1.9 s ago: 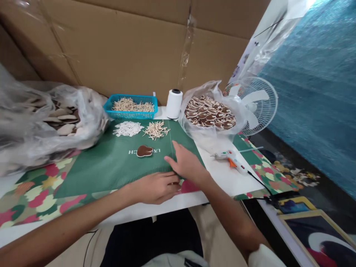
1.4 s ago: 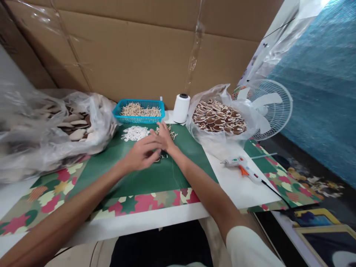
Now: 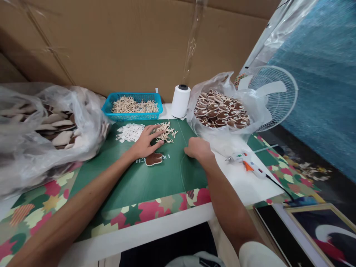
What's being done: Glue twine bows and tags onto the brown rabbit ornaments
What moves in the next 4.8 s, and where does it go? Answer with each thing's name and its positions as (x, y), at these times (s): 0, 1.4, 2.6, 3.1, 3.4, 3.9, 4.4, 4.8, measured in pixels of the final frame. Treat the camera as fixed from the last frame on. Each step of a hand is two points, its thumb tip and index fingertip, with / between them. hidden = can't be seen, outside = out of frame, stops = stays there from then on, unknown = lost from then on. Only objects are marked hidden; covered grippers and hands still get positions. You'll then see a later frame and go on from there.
white thread strand: (185, 152) (183, 168) stops
left hand: (163, 141)/(165, 133) (146, 136)/(148, 130) (137, 128)/(139, 126) (145, 134)/(149, 134) (147, 134)/(146, 130) (147, 141)/(150, 140) (132, 132)/(136, 132) unknown
right hand: (189, 149)/(188, 147) (152, 129)/(155, 119) (151, 130)/(155, 119) (164, 130)/(160, 127) (165, 128)/(161, 124) (162, 135)/(158, 134) (157, 138)/(159, 138) (162, 136)/(160, 136)

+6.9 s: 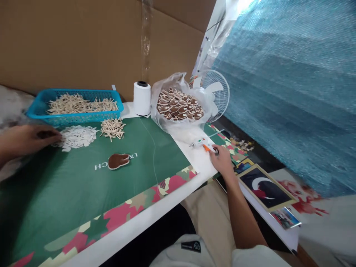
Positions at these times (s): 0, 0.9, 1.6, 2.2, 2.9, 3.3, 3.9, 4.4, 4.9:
left hand: (62, 137)/(57, 138) (63, 136)/(59, 138) (59, 130)/(55, 129) (113, 136)/(111, 136) (124, 170)/(127, 161) (124, 170)/(125, 160) (124, 170)/(122, 162) (125, 169)/(123, 162) (123, 170)/(122, 167)
right hand: (211, 151)/(211, 147) (214, 151)/(215, 148) (209, 145)/(206, 141) (216, 150)/(214, 145) (135, 147)/(133, 148) (130, 166)/(124, 164) (127, 169)/(123, 168) (128, 169)/(124, 167) (130, 165)/(123, 165)

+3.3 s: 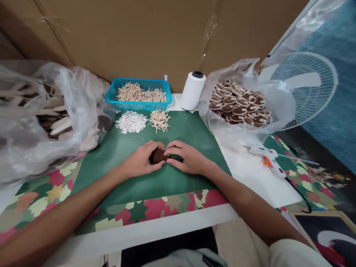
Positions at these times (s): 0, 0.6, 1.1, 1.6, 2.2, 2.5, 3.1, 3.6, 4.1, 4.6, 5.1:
brown rabbit ornament: (159, 155) (159, 155) (159, 156) (158, 155) (158, 156) (158, 158) (157, 155) (159, 156) (158, 155) (171, 171) (181, 184)
white thread strand: (192, 141) (192, 141) (192, 141) (192, 141) (192, 141) (192, 141) (192, 141) (192, 141) (191, 147) (179, 164) (186, 180)
left hand: (164, 161)/(166, 150) (164, 160)/(163, 151) (164, 160)/(164, 152) (163, 159)/(162, 156) (164, 161)/(163, 152) (163, 161)/(163, 153) (163, 159)/(164, 156) (161, 159)/(161, 157) (160, 158)/(161, 157) (171, 177)/(171, 176) (185, 193)/(183, 192)
right hand: (170, 158)/(165, 154) (166, 160)/(163, 157) (167, 161)/(164, 157) (170, 158)/(163, 156) (166, 162)/(162, 159) (166, 161)/(162, 159) (167, 161)/(162, 160) (189, 137)/(191, 133) (185, 131)/(189, 136) (181, 192)/(178, 198) (190, 170)/(188, 173)

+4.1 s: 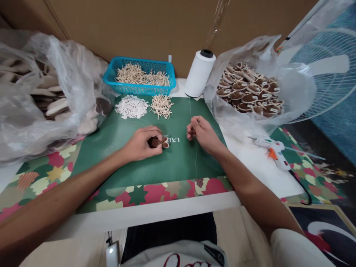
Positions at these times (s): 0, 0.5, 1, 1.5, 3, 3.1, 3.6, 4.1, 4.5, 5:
brown rabbit ornament: (158, 142) (171, 160) (182, 175) (178, 171) (174, 161) (173, 161) (176, 161) stops
white thread strand: (194, 133) (180, 146) (186, 154) (186, 147) (182, 143) stops
left hand: (160, 145)/(161, 143) (171, 163)/(171, 162) (185, 179)/(182, 178) (185, 177)/(182, 177) (182, 165)/(179, 167) (182, 167)/(180, 168) (182, 163)/(177, 166) (182, 164)/(178, 164) (182, 159)/(177, 163) (182, 163)/(178, 163)
right hand: (188, 117)/(191, 123) (181, 179)/(177, 184) (191, 157)/(189, 160) (190, 173)/(184, 176) (181, 172)/(179, 176) (183, 165)/(180, 169) (184, 163)/(183, 169) (183, 168)/(180, 175) (183, 169)/(183, 170) (184, 168)/(182, 173)

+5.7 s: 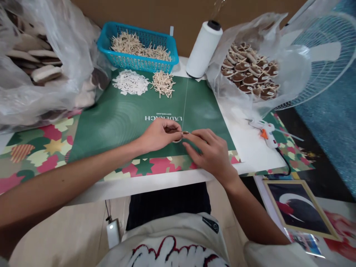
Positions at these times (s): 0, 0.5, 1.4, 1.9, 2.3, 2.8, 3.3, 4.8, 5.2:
brown rabbit ornament: (177, 135) (177, 136) (179, 134) (177, 130) (172, 118) (174, 117) (165, 102) (170, 114) (171, 115)
white thread strand: (184, 119) (184, 119) (185, 113) (189, 98) (176, 97) stops
left hand: (184, 136)/(180, 139) (183, 138)/(182, 139) (184, 136)/(183, 135) (182, 130)/(180, 130) (180, 116)/(173, 117) (179, 112)/(172, 113) (172, 98)/(162, 95) (169, 100)/(170, 111) (177, 114)/(169, 115)
right hand: (187, 142)/(184, 138) (188, 136)/(186, 139) (184, 130)/(185, 135) (187, 110)/(183, 114) (188, 116)/(188, 114) (177, 120)/(175, 121) (183, 114)/(183, 115) (172, 109)/(172, 110) (173, 112)/(172, 111)

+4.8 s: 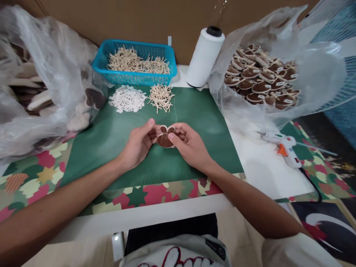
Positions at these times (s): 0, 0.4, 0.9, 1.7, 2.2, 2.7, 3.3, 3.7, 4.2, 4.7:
white hot glue gun: (284, 145) (284, 145) (284, 146) (329, 175) (251, 156) (199, 131) (202, 136) (202, 136) (202, 136) (206, 134)
left hand: (163, 125)/(166, 133) (173, 137)/(166, 136) (167, 150)/(167, 141) (176, 160)/(176, 152) (177, 162)/(176, 152) (185, 177)/(179, 155) stops
right hand: (168, 133)/(169, 132) (170, 133)/(170, 130) (276, 151)/(278, 147) (306, 193)/(297, 175) (243, 173)/(229, 159) (199, 145)/(198, 143) (201, 150)/(199, 150) (201, 150)/(201, 150) (202, 150)/(201, 150) (206, 150)/(203, 149)

